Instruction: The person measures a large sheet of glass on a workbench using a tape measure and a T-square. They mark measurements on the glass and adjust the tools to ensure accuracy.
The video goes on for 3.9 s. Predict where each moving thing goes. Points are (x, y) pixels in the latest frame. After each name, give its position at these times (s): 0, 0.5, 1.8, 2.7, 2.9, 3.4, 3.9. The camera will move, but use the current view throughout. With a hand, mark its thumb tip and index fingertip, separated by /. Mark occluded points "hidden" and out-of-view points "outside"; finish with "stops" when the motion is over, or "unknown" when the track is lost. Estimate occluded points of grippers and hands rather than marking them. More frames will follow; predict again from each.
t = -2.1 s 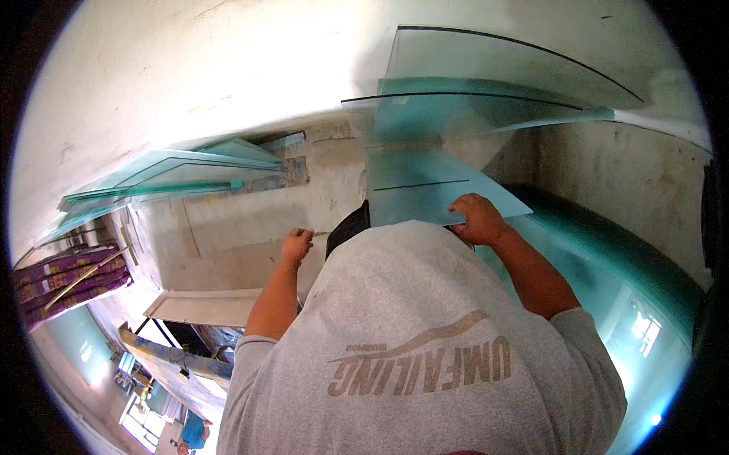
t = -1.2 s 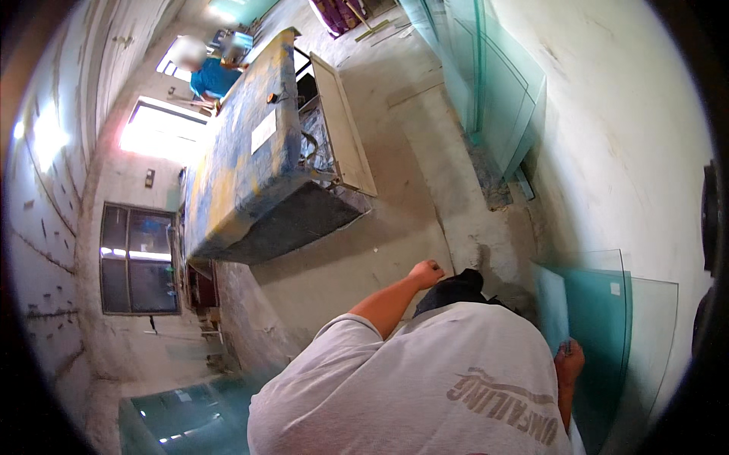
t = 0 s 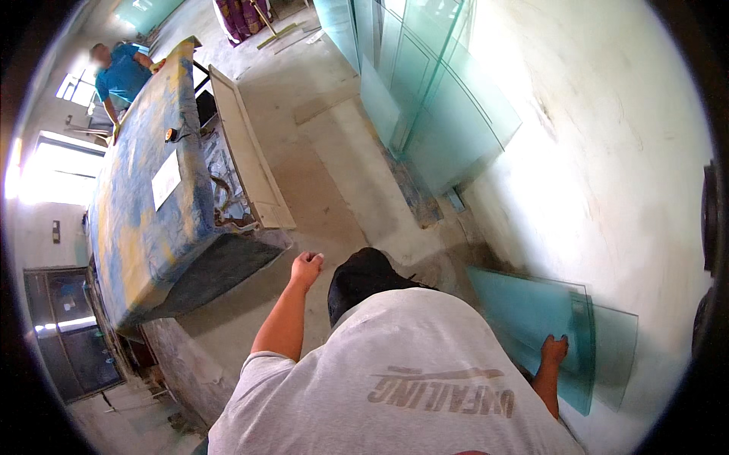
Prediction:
small frosted glass pane: (522, 309) (549, 293) (549, 293) (549, 293) (549, 293) (552, 283) (550, 298)
orange and black tape measure: (171, 135) (171, 135) (336, 176) (520, 389) (522, 402) (533, 414) (570, 406)
left hand: (320, 254)/(319, 259) (217, 150)/(218, 154) (324, 187)/(340, 180) (525, 225)/(539, 211) (545, 265)/(561, 255) (560, 268)/(578, 255) (559, 279)/(567, 273)
right hand: (551, 338)/(561, 336) (492, 303)/(494, 294) (334, 186)/(346, 184) (480, 381)/(478, 382) (480, 396)/(478, 397) (518, 406)/(514, 408) (551, 397)/(550, 394)

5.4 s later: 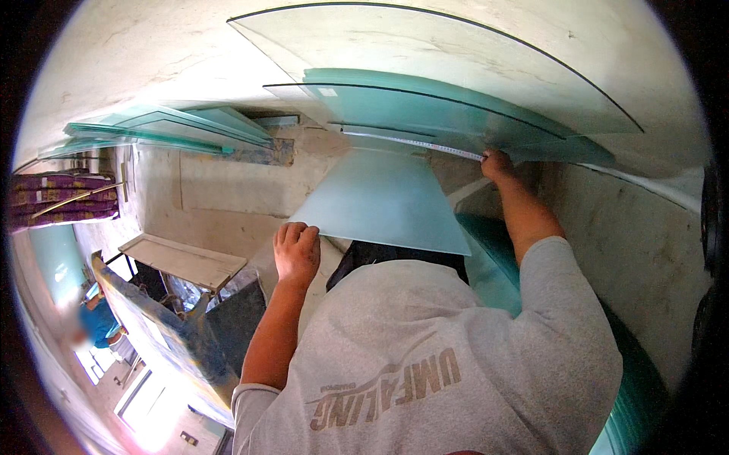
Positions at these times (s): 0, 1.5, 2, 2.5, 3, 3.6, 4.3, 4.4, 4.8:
small frosted glass pane: (382, 201) (397, 116) (397, 116) (397, 116) hidden hidden hidden hidden hidden
orange and black tape measure: (486, 160) hidden (396, 174) (241, 213) (164, 225) (128, 229) (89, 210) (87, 209) (84, 206)
left hand: (315, 238)/(315, 232) (329, 222)/(322, 208) (293, 301)/(293, 300) (268, 296)/(273, 298) (180, 284)/(185, 285) (115, 264)/(119, 260) (83, 266)/(85, 264) (82, 266)/(84, 264) (79, 241)/(81, 240)
right hand: (483, 157)/(485, 154) (487, 203)/(490, 201) (391, 182)/(394, 175) (236, 219)/(243, 211) (162, 229)/(168, 226) (127, 234)/(132, 230) (103, 206)/(105, 205) (101, 203)/(103, 202) (96, 199)/(99, 197)

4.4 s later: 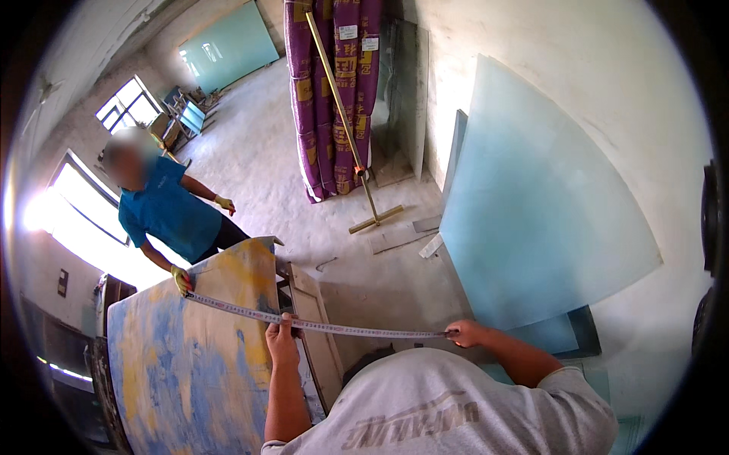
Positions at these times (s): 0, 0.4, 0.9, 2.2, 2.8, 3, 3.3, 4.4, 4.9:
orange and black tape measure: (452, 333) (431, 284) (462, 288) (412, 138) (405, 113) (406, 113) (408, 119) (417, 120) (417, 119)
left hand: (287, 314)/(296, 318) (320, 237)/(324, 243) (344, 206)/(344, 213) (301, 203)/(301, 208) (312, 172)/(310, 178) (315, 173)/(314, 178) (317, 174)/(316, 179) (324, 177)/(323, 183) (326, 179)/(325, 186)
right hand: (448, 338)/(447, 336) (435, 294)/(437, 296) (455, 281)/(457, 283) (413, 130)/(413, 135) (407, 107)/(408, 112) (408, 107)/(408, 112) (408, 113)/(407, 117) (416, 115)/(415, 117) (415, 114)/(414, 116)

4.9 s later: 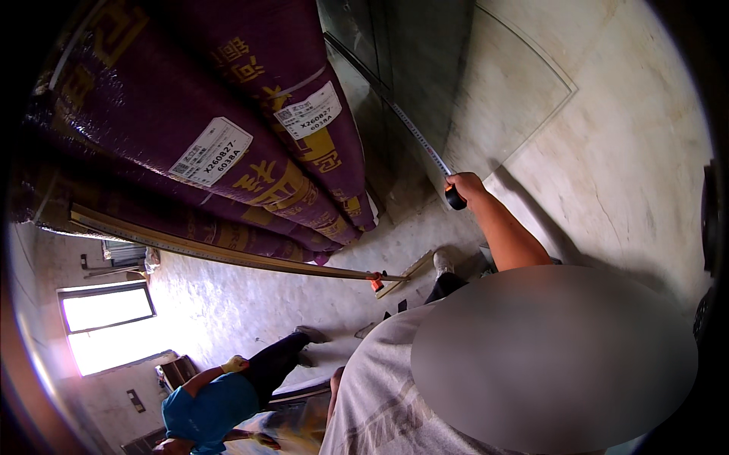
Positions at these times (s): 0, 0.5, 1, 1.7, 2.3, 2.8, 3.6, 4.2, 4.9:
orange and black tape measure: (454, 198) (451, 201) (441, 253) (346, 342) (317, 436) (293, 412) hidden hidden hidden
large dark-edged glass sheet: hidden hidden hidden hidden hidden hidden (414, 109) (401, 96) (373, 96)
left hand: (348, 361)/(349, 362) (348, 361)/(349, 362) (350, 361)/(349, 361) (349, 344)/(346, 334) (318, 421)/(311, 428) (294, 405)/(286, 407) (422, 215)/(415, 203) (433, 137)/(421, 146) (412, 156)/(407, 162)
right hand: (447, 178)/(446, 184) (442, 183)/(442, 190) (426, 237)/(429, 236) (364, 322)/(359, 316) (413, 312)/(423, 304) (439, 248)/(447, 244) (431, 135)/(436, 131) (437, 148)/(432, 137) (426, 151)/(421, 144)

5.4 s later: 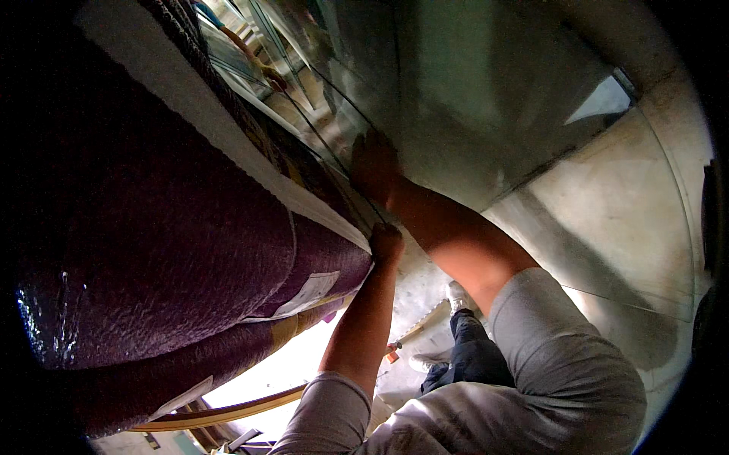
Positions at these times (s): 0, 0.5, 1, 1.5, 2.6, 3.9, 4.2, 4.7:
clear rectangular glass sheet: hidden hidden hidden (423, 167) (421, 177) (438, 238) (447, 262) (472, 298)
large dark-edged glass sheet: (328, 159) (321, 157) (322, 157) (315, 161) (329, 165) (343, 178) (343, 186) (367, 199)
right hand: (356, 166)/(361, 139) (347, 162)/(363, 133) (351, 154)/(366, 134) (351, 162)/(360, 150) (372, 186)/(377, 184) (445, 252)/(452, 251) (458, 273)/(462, 268) (490, 313)/(497, 312)

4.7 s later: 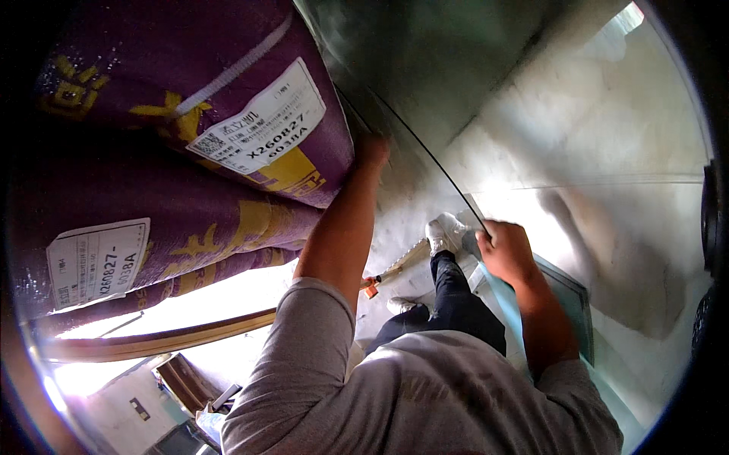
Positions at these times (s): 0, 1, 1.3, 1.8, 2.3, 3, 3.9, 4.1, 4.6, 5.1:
clear rectangular glass sheet: (461, 216) (476, 246) (474, 256) (463, 256) (485, 320) (474, 386) outside outside outside outside
large dark-edged glass sheet: (353, 114) (358, 86) (389, 118) hidden hidden hidden hidden hidden hidden hidden
left hand: (381, 141)/(377, 140) (409, 135)/(400, 139) (441, 251)/(445, 255) (363, 322)/(368, 321) (355, 373)/(358, 370) (386, 425)/(389, 420) outside outside outside outside
right hand: (481, 234)/(488, 235) (502, 290)/(504, 287) (483, 291)/(492, 275) (467, 256)/(476, 254) (492, 319)/(499, 316) (495, 401)/(497, 406) outside outside outside outside

